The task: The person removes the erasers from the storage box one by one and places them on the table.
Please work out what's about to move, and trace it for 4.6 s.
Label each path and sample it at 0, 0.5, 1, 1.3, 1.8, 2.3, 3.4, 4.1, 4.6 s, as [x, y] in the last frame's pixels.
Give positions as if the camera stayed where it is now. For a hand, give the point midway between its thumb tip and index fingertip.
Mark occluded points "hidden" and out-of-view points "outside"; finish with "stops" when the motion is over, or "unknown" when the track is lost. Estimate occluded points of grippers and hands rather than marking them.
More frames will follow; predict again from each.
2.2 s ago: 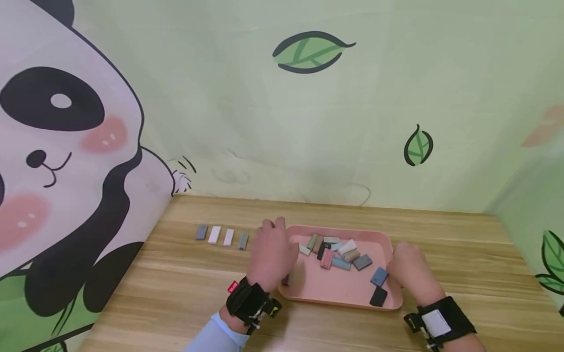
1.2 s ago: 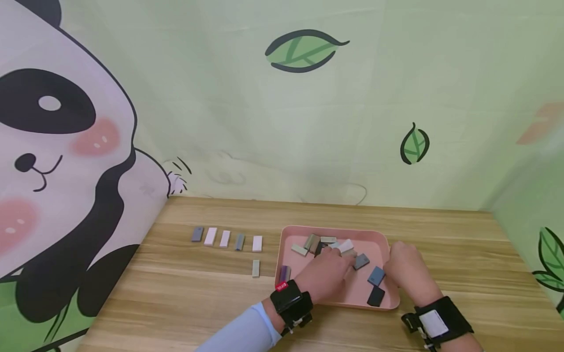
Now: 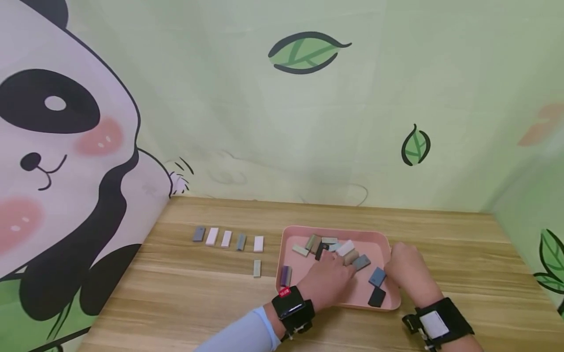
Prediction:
light blue eraser: hidden hidden [322, 273] [296, 249] [256, 239] [232, 251] [244, 260] [243, 266] [243, 266]
left hand: [338, 268] [331, 272] [315, 262] [295, 243] [257, 233] [236, 245] [246, 249] [296, 225] [324, 242]

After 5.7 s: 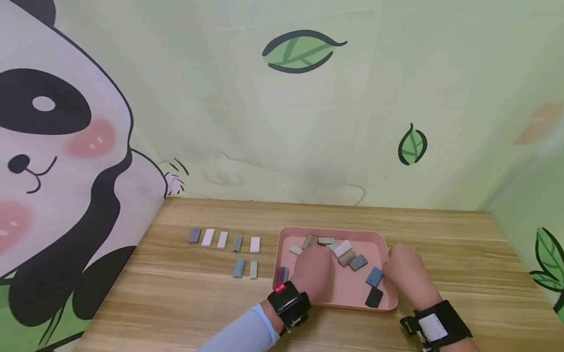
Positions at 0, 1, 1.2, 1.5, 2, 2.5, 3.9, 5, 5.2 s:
pink eraser: hidden [278, 234] [258, 233] [238, 238] [222, 252] [226, 258] [224, 265] stops
left hand: [319, 253] [277, 231] [262, 230] [243, 237] [229, 252] [225, 261] [286, 220] [321, 246] [320, 249]

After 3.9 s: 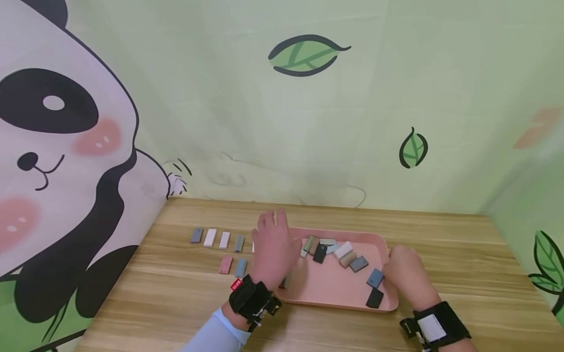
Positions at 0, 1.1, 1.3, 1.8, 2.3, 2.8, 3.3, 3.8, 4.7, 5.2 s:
black eraser: [319, 253] hidden hidden hidden hidden [316, 269] [279, 245] [237, 241] [212, 252] [214, 255]
left hand: [288, 221] [322, 247] [321, 250] [317, 256] [315, 262] [310, 258] [278, 245] [242, 238] [217, 253] [217, 252]

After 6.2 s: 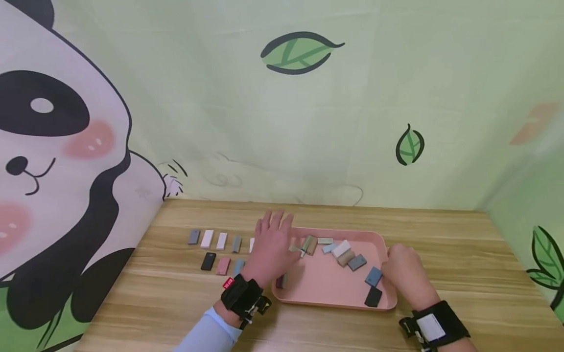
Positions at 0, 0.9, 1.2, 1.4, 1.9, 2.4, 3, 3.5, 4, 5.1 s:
pale green eraser: [300, 253] [303, 257] [304, 258] [305, 259] [305, 262] [296, 254] [237, 233] [199, 240] [194, 249] hidden
left hand: [292, 228] [300, 239] [299, 241] [298, 247] [297, 249] [291, 250] [241, 229] [205, 236] [201, 246] [202, 251]

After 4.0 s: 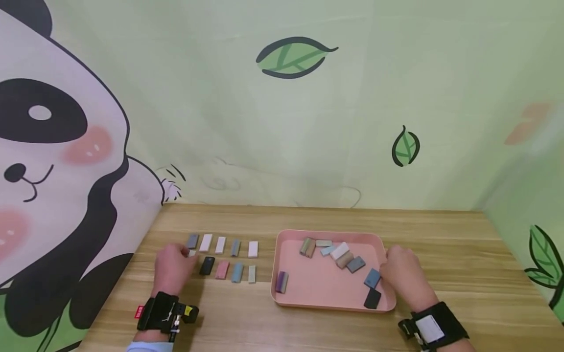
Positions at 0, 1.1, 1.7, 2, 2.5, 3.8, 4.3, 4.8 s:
left hand: [199, 250] [200, 255] [238, 237] [254, 238] [271, 246] stops
right hand: [372, 260] [371, 260] [370, 260] [367, 252] [353, 262] [286, 277] [275, 277] [277, 274]

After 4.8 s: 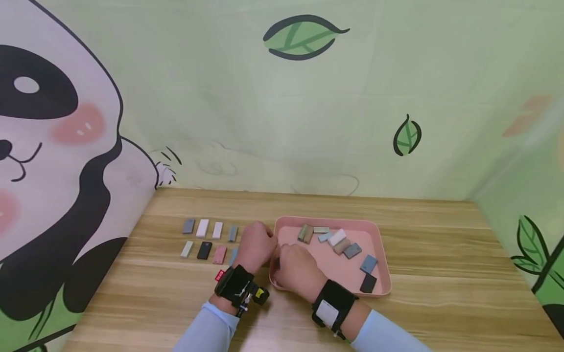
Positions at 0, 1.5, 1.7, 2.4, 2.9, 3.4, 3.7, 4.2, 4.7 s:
purple and gray eraser: [277, 264] [374, 210] [394, 212] [399, 229] [397, 230] [399, 232] stops
right hand: [277, 261] [361, 207] [380, 210] [387, 227] [386, 226] [348, 219] [330, 238] [337, 242] [336, 244]

